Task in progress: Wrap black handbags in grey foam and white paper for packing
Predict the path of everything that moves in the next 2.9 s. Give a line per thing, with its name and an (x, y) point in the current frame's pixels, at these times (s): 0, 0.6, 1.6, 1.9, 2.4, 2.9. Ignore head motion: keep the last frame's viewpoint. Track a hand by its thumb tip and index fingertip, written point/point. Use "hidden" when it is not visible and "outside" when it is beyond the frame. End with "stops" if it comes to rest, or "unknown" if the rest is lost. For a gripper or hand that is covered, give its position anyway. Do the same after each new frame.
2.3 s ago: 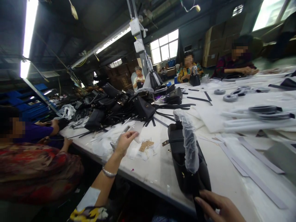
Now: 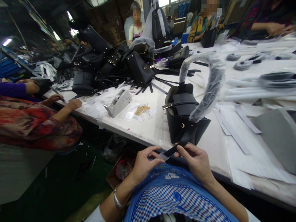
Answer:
black handbag with wrapped handle: (186, 117) (188, 116) (182, 114) (179, 114) (179, 117) (181, 114)
small clear plastic sleeve: (162, 158) (176, 154) (179, 153) (177, 151) (175, 141) (172, 153)
left hand: (164, 161)/(162, 149) (179, 146)/(180, 145) (181, 139)/(179, 139) (177, 140)/(179, 139) (178, 149)/(184, 146) (174, 139)/(175, 143)
right hand: (177, 147)/(175, 150) (187, 144)/(182, 139) (182, 133)/(182, 142) (179, 129)/(184, 142) (175, 133)/(182, 145) (176, 132)/(179, 144)

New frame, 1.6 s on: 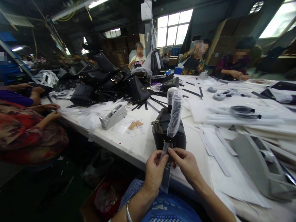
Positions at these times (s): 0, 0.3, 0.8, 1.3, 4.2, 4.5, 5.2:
black handbag with wrapped handle: (169, 131) (167, 131) (167, 134) (168, 132) (172, 137) (172, 136) (170, 133)
small clear plastic sleeve: (166, 170) (164, 168) (163, 157) (159, 169) (155, 151) stops
piece of clear tape: hidden hidden hidden hidden (292, 197) (245, 181) (159, 152)
left hand: (168, 155)/(166, 155) (164, 157)/(166, 155) (164, 166)/(170, 163) (161, 155)/(163, 159) (158, 153)/(155, 151) (158, 153)/(157, 151) (156, 154)/(157, 153)
right hand: (169, 149)/(169, 159) (166, 146)/(171, 159) (163, 148)/(168, 162) (164, 148)/(166, 161) outside unknown

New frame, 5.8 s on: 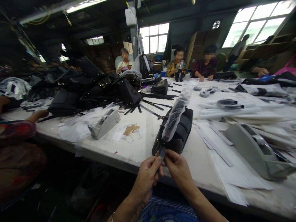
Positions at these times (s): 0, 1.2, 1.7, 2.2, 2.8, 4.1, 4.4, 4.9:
black handbag with wrapped handle: (174, 132) (175, 134) (173, 138) (182, 128) (176, 136) (178, 130) stops
small clear plastic sleeve: (161, 157) (162, 158) (161, 149) (226, 137) hidden hidden hidden hidden
left hand: (161, 156)/(164, 164) (161, 157)/(164, 167) (166, 149)/(166, 155) (146, 139)/(142, 131) (164, 151)/(163, 150) (121, 113)/(118, 111) (128, 123)/(126, 120) (126, 123)/(124, 120)
right hand: (161, 154)/(157, 154) (164, 162)/(159, 159) (194, 82)/(179, 90) (195, 52)/(193, 64) (193, 118)/(192, 117) (162, 149)/(158, 155) stops

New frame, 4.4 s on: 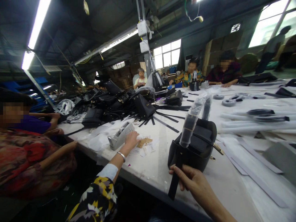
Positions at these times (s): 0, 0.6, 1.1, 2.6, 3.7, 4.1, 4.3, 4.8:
small clear plastic sleeve: hidden hidden (130, 126) (152, 204) (149, 213) (150, 213) (150, 213) (151, 217)
left hand: (141, 136)/(139, 132) (139, 135)/(138, 132) (133, 126)/(132, 124) (159, 189)/(160, 188) (161, 190)/(162, 187) (162, 191)/(163, 192) (162, 192)/(163, 193) (163, 196)/(164, 198)
right hand: (173, 166)/(170, 173) (172, 166)/(170, 174) (173, 167)/(170, 174) (174, 167)/(170, 163) (173, 165)/(169, 161) stops

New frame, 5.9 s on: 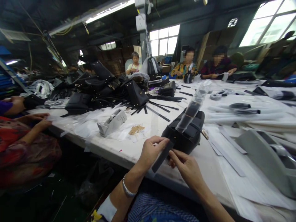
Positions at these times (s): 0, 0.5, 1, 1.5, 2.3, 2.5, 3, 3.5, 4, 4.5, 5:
small clear plastic sleeve: (162, 157) (163, 153) (163, 150) (167, 147) (162, 158) (163, 155) (164, 150) (164, 150) (163, 150) (166, 152) (163, 153)
piece of clear tape: hidden hidden hidden hidden hidden hidden hidden hidden outside (214, 168) (167, 149)
left hand: (168, 140)/(169, 141) (163, 143)/(164, 144) (163, 150)/(163, 148) (161, 158)/(169, 149) (157, 152)/(159, 152) (168, 150)/(167, 152) (167, 153)/(162, 150) (168, 154)/(162, 150) (168, 154)/(161, 150) (167, 154)/(165, 151) (167, 155)/(167, 152)
right hand: (169, 152)/(167, 158) (169, 144)/(168, 155) (170, 140)/(168, 152) (172, 139)/(170, 151) (170, 142)/(169, 155) (169, 141)/(170, 155) (267, 152)/(260, 148) outside outside (216, 170)/(212, 173) (167, 149)/(168, 155)

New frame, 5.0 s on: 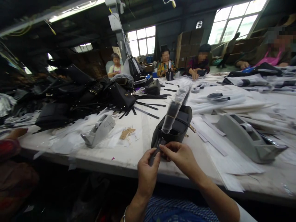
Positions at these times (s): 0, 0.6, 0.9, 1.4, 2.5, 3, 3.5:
black handbag with wrapped handle: (173, 128) (173, 129) (174, 128) (173, 130) (171, 134) (187, 150) (182, 146)
small clear plastic sleeve: (157, 151) (160, 150) (163, 151) (162, 152) (162, 148) (222, 176) hidden
left hand: (160, 152)/(160, 150) (162, 154)/(163, 160) (163, 154)/(164, 162) (161, 155)/(163, 161) (159, 154)/(164, 162) (158, 153)/(151, 142) (167, 150)/(161, 140)
right hand: (160, 146)/(161, 152) (160, 149)/(158, 150) (157, 153)/(155, 151) (166, 162)/(157, 152) (187, 69)/(181, 79) (204, 100)/(194, 103) (193, 161)/(207, 143)

